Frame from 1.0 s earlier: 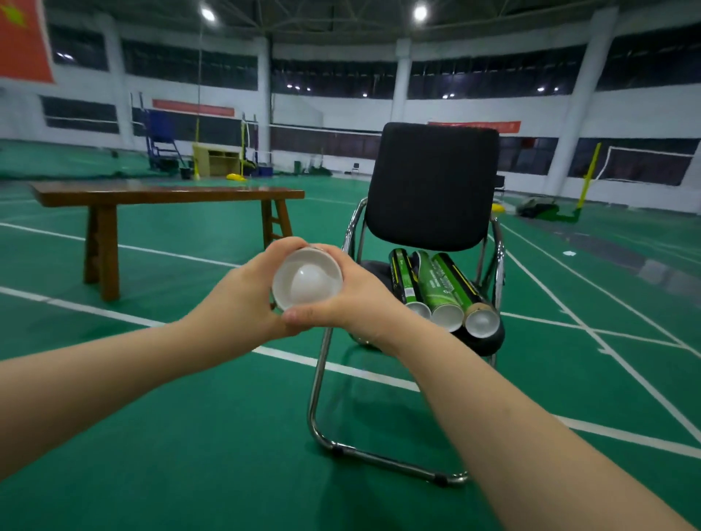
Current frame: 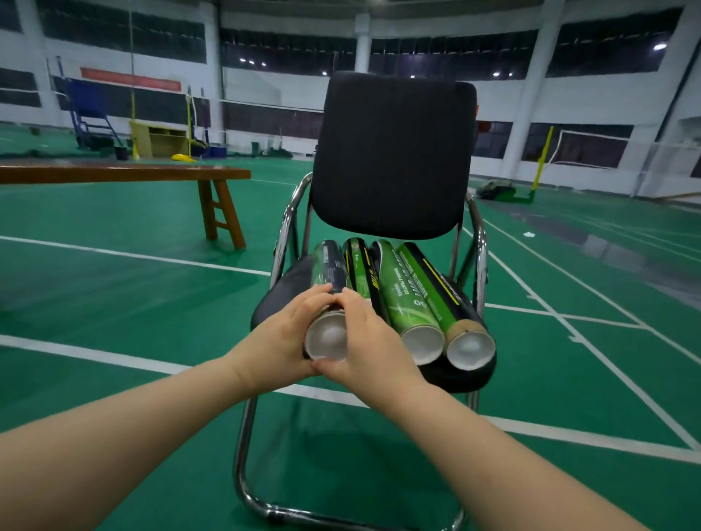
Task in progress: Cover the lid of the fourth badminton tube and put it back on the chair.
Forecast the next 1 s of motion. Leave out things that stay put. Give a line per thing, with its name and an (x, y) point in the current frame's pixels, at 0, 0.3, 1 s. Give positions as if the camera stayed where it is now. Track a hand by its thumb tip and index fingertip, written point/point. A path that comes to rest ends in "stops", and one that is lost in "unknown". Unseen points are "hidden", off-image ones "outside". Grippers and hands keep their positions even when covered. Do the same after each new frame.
left hand: (343, 361)/(340, 291) (328, 371)/(332, 292) (350, 335)/(348, 280)
right hand: (312, 354)/(326, 291) (311, 350)/(326, 297) (326, 306)/(345, 285)

